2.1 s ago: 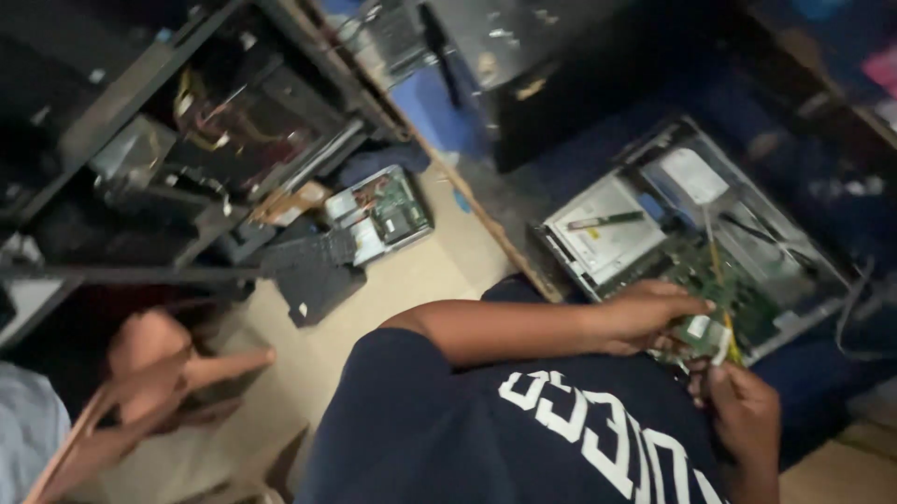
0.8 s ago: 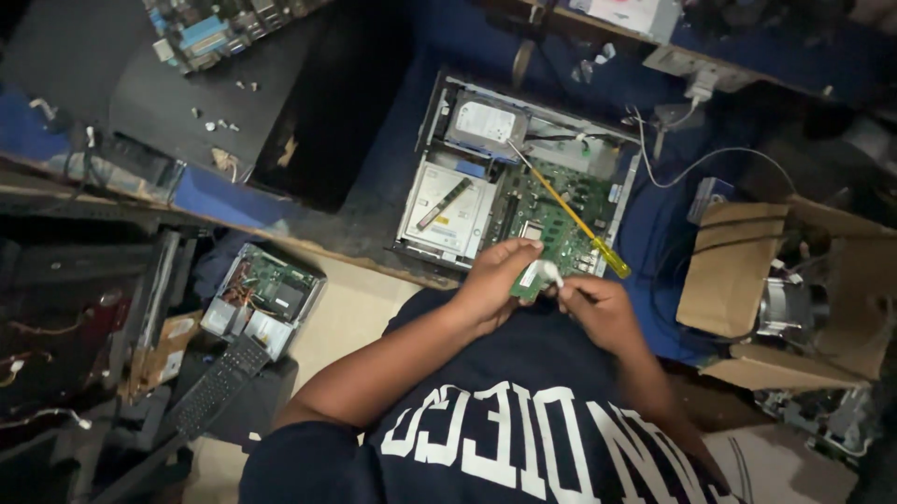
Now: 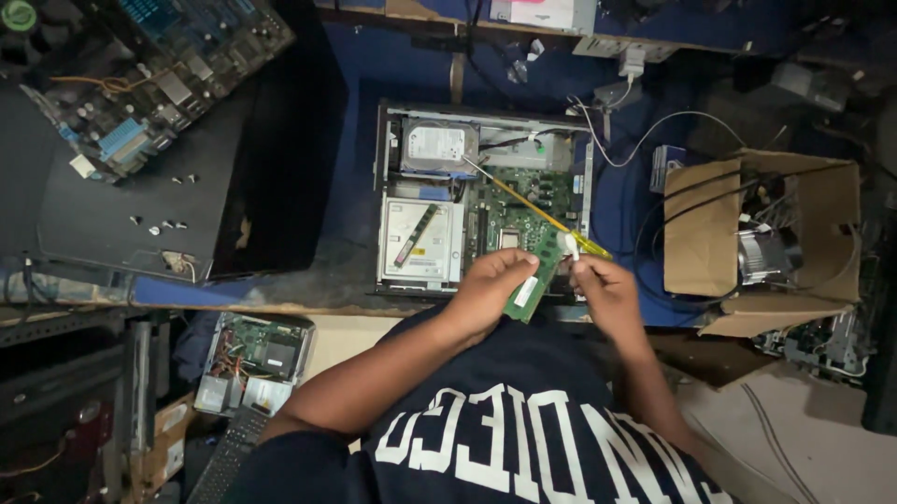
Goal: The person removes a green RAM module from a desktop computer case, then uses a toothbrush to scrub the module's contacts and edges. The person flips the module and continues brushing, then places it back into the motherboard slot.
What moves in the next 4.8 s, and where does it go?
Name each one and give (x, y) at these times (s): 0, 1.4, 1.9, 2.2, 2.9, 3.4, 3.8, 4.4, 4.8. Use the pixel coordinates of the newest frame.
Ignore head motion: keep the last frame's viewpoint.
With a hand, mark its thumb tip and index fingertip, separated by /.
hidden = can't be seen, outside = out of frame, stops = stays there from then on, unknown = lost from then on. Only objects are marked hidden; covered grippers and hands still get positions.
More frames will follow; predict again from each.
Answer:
green RAM module with white label: (537, 276) (525, 272) (524, 274) (523, 271) (529, 281) (534, 290) (534, 294) (539, 302) (534, 295)
white and blue toothbrush: (576, 259) (553, 273) (550, 269) (546, 273) (558, 270) (567, 272) (560, 296) (563, 307) (554, 320)
left hand: (531, 261)/(540, 268) (522, 258)/(531, 269) (520, 260)/(528, 272) (518, 258)/(527, 266) (523, 269)/(530, 276) (530, 278)/(537, 285) (531, 280)/(538, 287) stops
right hand: (576, 266)/(566, 272) (556, 283)/(542, 294) (552, 279)/(540, 290) (548, 283)/(537, 296) (559, 276)/(545, 284) (564, 277)/(549, 284) (556, 288)/(545, 299) (559, 298)/(547, 302) (550, 316)/(541, 320)

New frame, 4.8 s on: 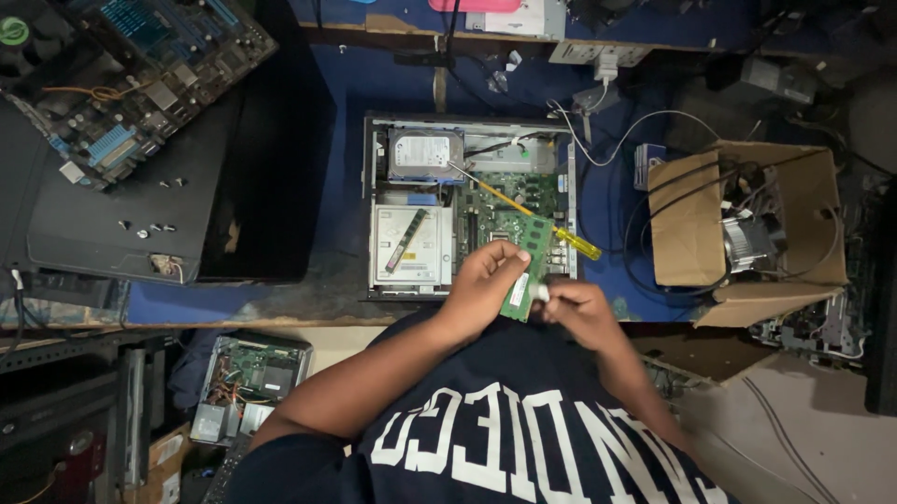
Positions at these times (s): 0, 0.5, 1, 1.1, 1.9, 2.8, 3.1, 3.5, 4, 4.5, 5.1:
green RAM module with white label: (526, 269) (520, 259) (517, 257) (517, 257) (518, 263) (529, 277) (532, 281) (531, 285) (549, 291) (553, 279) (538, 279)
white and blue toothbrush: (549, 298) (552, 290) (544, 295) (544, 295) (538, 303) (560, 281) (562, 283) (566, 274) (574, 298) (586, 251) (570, 247)
left hand: (523, 257)/(527, 267) (515, 249)/(521, 260) (513, 244)/(519, 256) (513, 244)/(518, 255) (514, 248)/(521, 259) (526, 265)/(530, 276) (529, 268)/(533, 278) (530, 271)/(531, 282) (546, 278)/(548, 289) (550, 268)/(548, 281) (533, 268)/(534, 278)
right hand: (545, 294)/(536, 300) (547, 290)/(537, 296) (541, 295)/(529, 303) (539, 296)/(528, 304) (533, 297)/(527, 305) (557, 274)/(547, 281) (560, 277)/(551, 280) (561, 280)/(552, 284) (572, 289)/(563, 292) (583, 264)/(575, 267) (566, 261)/(561, 260)

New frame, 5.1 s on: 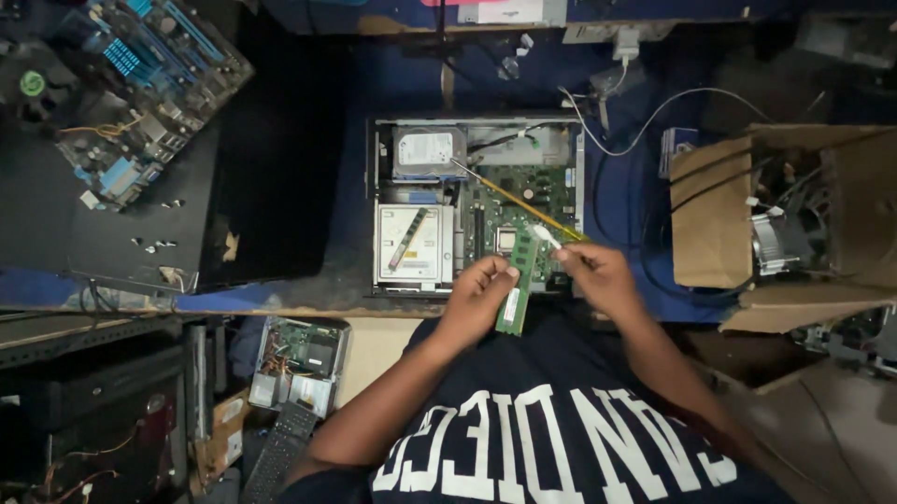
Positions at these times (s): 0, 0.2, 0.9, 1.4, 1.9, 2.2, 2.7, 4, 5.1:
green RAM module with white label: (517, 284) (517, 283) (496, 270) (499, 279) (506, 289) (507, 292) (505, 293) (518, 301) (502, 296)
white and blue toothbrush: (561, 248) (554, 284) (560, 270) (543, 307) (543, 312) (542, 322) (542, 308) (554, 330) (540, 304)
left hand: (512, 272)/(513, 283) (511, 273)/(513, 283) (492, 264)/(495, 273) (494, 273)/(497, 281) (500, 282)/(505, 293) (501, 284)/(508, 294) (499, 285)/(506, 295) (513, 295)/(511, 303) (499, 289)/(498, 298)
right hand: (555, 263)/(552, 261) (548, 277)/(546, 275) (558, 278)/(554, 276) (541, 311)/(540, 305) (534, 318)/(531, 314) (534, 324)/(531, 321) (537, 317)/(535, 314) (556, 332)/(553, 325) (538, 304)/(555, 292)

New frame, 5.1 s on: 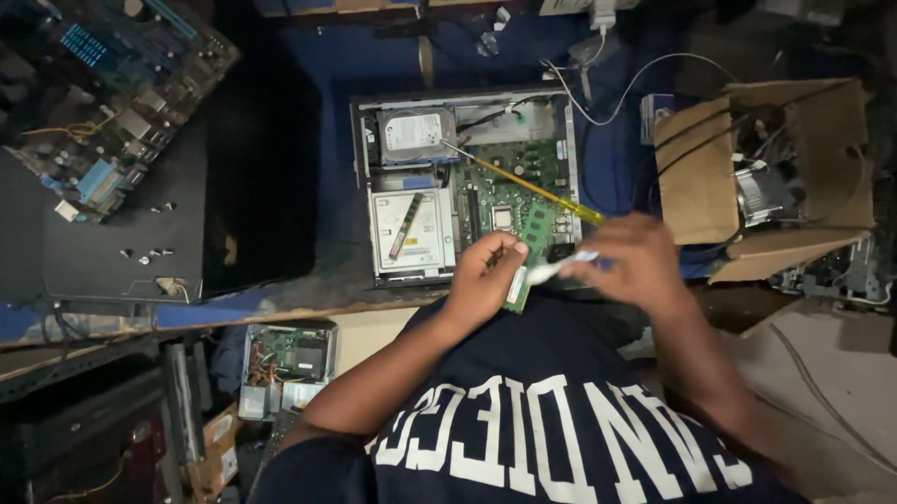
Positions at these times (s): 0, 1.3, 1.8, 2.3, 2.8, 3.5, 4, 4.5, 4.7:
green RAM module with white label: (528, 259) (515, 264) (522, 263) (506, 276) (514, 283) (517, 281) (521, 283) (523, 289) (524, 295)
white and blue toothbrush: (569, 262) (573, 234) (582, 217) (572, 280) (568, 298) (577, 285) (579, 293) (580, 289) (578, 271)
left hand: (525, 252)/(524, 261) (511, 253)/(512, 261) (519, 272)/(521, 264) (499, 277)/(498, 275) (510, 286)/(506, 286) (509, 290)/(511, 288) (511, 296)/(519, 292) (512, 301)/(520, 297) (516, 304)/(522, 301)
right hand: (568, 262)/(583, 248) (562, 238)/(569, 235) (583, 218)/(579, 227) (571, 275)/(575, 277) (554, 301)/(574, 291) (565, 290)/(593, 278) (569, 294)/(595, 287) (570, 290)/(599, 281) (568, 280)/(598, 272)

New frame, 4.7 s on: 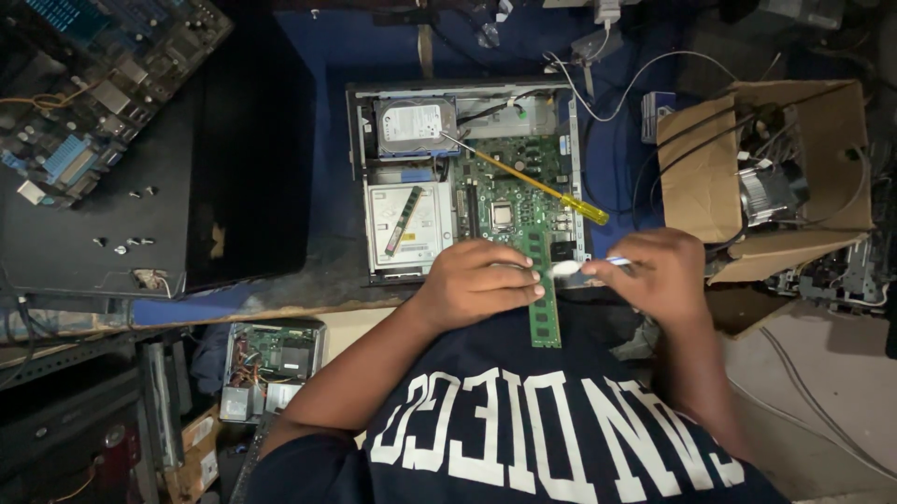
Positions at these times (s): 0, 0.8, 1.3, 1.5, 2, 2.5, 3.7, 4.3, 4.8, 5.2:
green RAM module with white label: (541, 287) (547, 313) (511, 229) (509, 228) (519, 241) (519, 246) (557, 264) (555, 259) (537, 258) (537, 270)
white and blue toothbrush: (591, 265) (598, 255) (581, 249) (565, 264) (561, 269) (559, 260) (605, 238) (606, 228) (587, 239) (575, 257)
left hand: (532, 297)/(539, 294) (536, 319)/(538, 320) (514, 240)/(511, 228) (506, 230)/(507, 220) (515, 239)/(518, 234) (517, 243)/(520, 237) (555, 256)/(553, 254) (553, 256)/(552, 252) (535, 258)/(536, 252) (536, 268)/(535, 262)
right hand: (581, 273)/(613, 265) (587, 261)/(612, 255) (591, 246)/(587, 252) (566, 265)/(567, 266) (558, 269)/(561, 262) (558, 263)/(559, 259) (603, 243)/(610, 237) (598, 231)/(608, 225) (583, 237)/(596, 227) (579, 242)/(590, 236)

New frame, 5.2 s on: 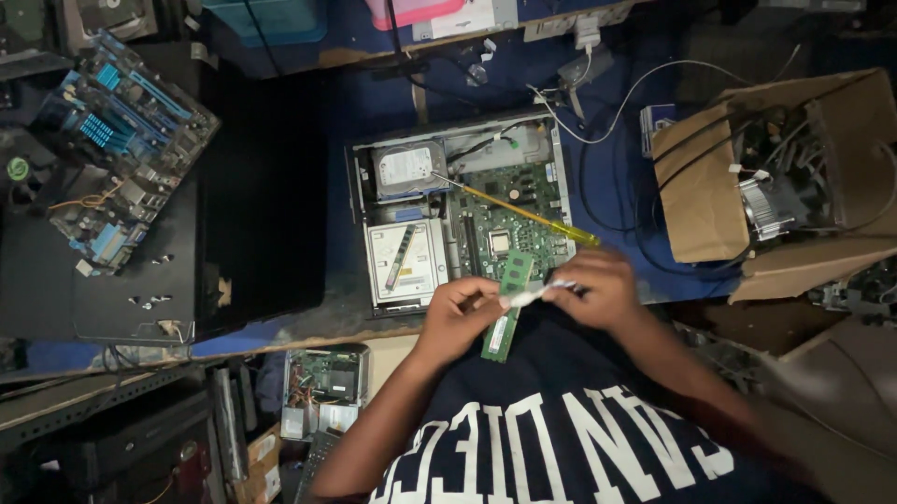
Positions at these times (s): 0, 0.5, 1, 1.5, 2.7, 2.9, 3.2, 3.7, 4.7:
green RAM module with white label: (507, 307) (509, 310) (504, 306) (502, 306) (452, 278) (442, 279) (437, 279) (474, 281) (503, 265)
white and blue toothbrush: (544, 293) (553, 257) (536, 289) (557, 260) (623, 243) (614, 246) (613, 241) (609, 248) (609, 248)
left hand: (505, 306)/(506, 299) (505, 308)/(507, 303) (503, 303)/(504, 299) (500, 303)/(500, 299) (447, 277)/(452, 272) (436, 278)/(441, 269) (437, 287)/(437, 267) (464, 293)/(461, 268) (432, 265)/(433, 252)
right hand: (548, 277)/(560, 271) (547, 266)/(554, 263) (541, 282)/(551, 273) (548, 270)/(555, 268) (620, 249)/(625, 242) (607, 252)/(611, 243) (609, 246)/(612, 234) (605, 228)/(625, 225) (486, 255)/(493, 234)

